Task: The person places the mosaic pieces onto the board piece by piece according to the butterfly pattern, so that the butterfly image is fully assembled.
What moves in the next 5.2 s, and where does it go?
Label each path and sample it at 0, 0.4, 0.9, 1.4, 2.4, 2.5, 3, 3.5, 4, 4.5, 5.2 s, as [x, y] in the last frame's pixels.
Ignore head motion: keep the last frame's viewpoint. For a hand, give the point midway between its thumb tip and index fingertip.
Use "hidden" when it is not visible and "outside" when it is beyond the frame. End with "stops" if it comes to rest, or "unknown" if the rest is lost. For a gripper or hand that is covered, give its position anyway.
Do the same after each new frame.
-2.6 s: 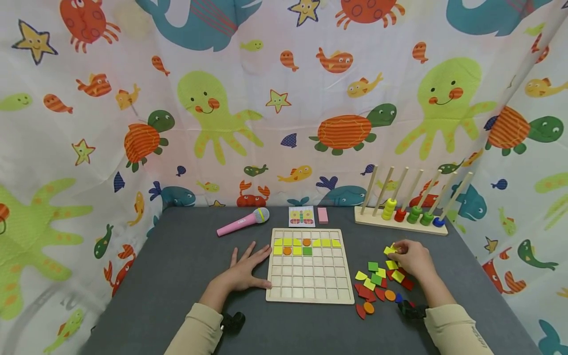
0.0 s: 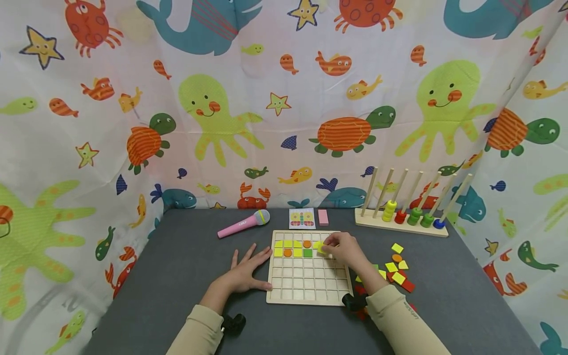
orange round tile: [397, 257] [397, 257] [397, 257] [397, 257] hidden hidden hidden [396, 257] [386, 245] [364, 241] [335, 246]
right hand: [325, 246] [319, 248] [318, 251] [332, 240] [373, 242] [377, 243] [396, 251] [398, 256] [387, 247] [366, 239] [338, 244]

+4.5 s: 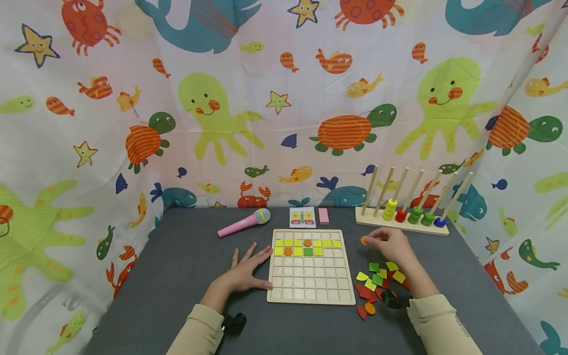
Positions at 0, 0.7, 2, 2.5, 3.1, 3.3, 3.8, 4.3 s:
orange round tile: [365, 240] [336, 245] [328, 252] stops
right hand: [366, 238] [338, 243] [340, 244] [359, 238] [386, 241] [395, 242] [401, 247] [397, 248]

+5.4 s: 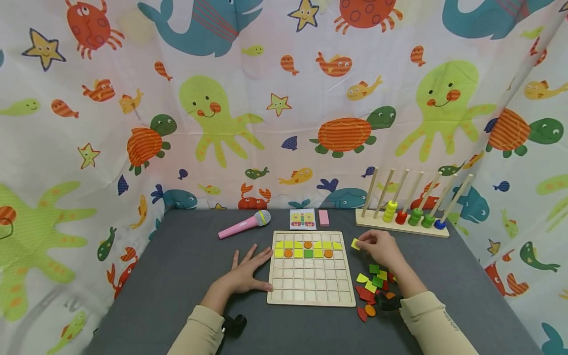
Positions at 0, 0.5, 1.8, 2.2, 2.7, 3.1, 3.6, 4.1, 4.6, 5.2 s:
yellow square tile: [356, 244] [342, 249] [338, 254] stops
yellow quarter-circle tile: [362, 278] [362, 278] [362, 278] [362, 278] [361, 278] [362, 275] [361, 269] [347, 256] [328, 252] [316, 251]
right hand: [358, 241] [344, 245] [350, 252] [359, 264] [360, 275] [360, 275] [359, 269] [347, 253] [329, 250] [315, 247]

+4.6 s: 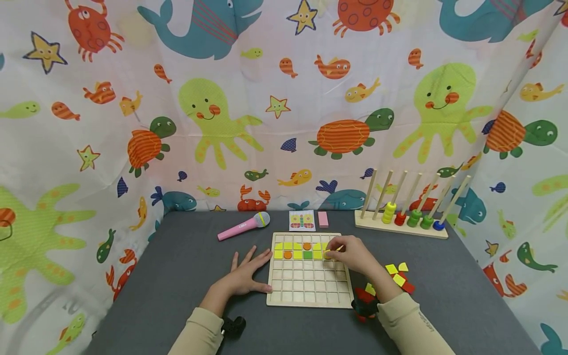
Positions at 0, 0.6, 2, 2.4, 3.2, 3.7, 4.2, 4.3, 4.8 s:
yellow quarter-circle tile: [328, 253] [315, 253] [279, 262] stops
right hand: [329, 252] [315, 248] [280, 259] [280, 260] [292, 251] [309, 252] [333, 251] [338, 250] [362, 252]

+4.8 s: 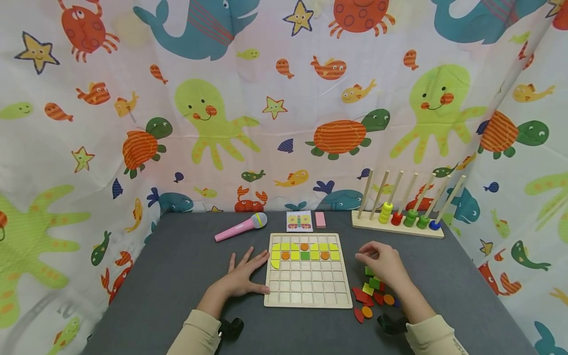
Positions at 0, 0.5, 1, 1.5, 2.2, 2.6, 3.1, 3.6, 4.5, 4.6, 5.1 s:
yellow square tile: [388, 268] [388, 268] [387, 267] [382, 256] [338, 254] [317, 254] [297, 259] [286, 264] stops
right hand: [359, 252] [382, 260] [389, 266] [386, 257] [344, 248] [320, 251] [301, 255] [290, 260] [292, 258] [295, 257] [314, 255]

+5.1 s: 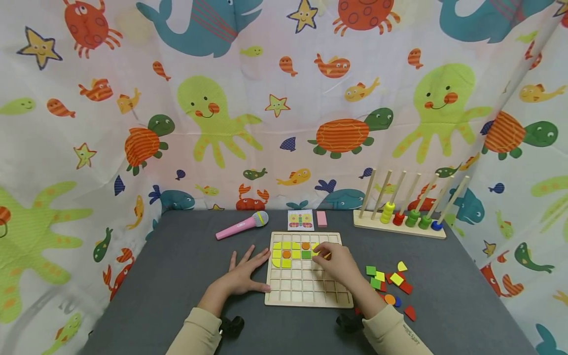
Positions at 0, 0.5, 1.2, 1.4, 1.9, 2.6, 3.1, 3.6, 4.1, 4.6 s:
yellow square tile: [397, 279] [397, 279] [397, 279] [397, 279] [397, 279] [398, 277] [391, 268] [367, 260] [344, 255] [321, 256]
right hand: [315, 254] [339, 252] [372, 257] [379, 260] [394, 271] [400, 277] [393, 267] [370, 257] [347, 252] [325, 252]

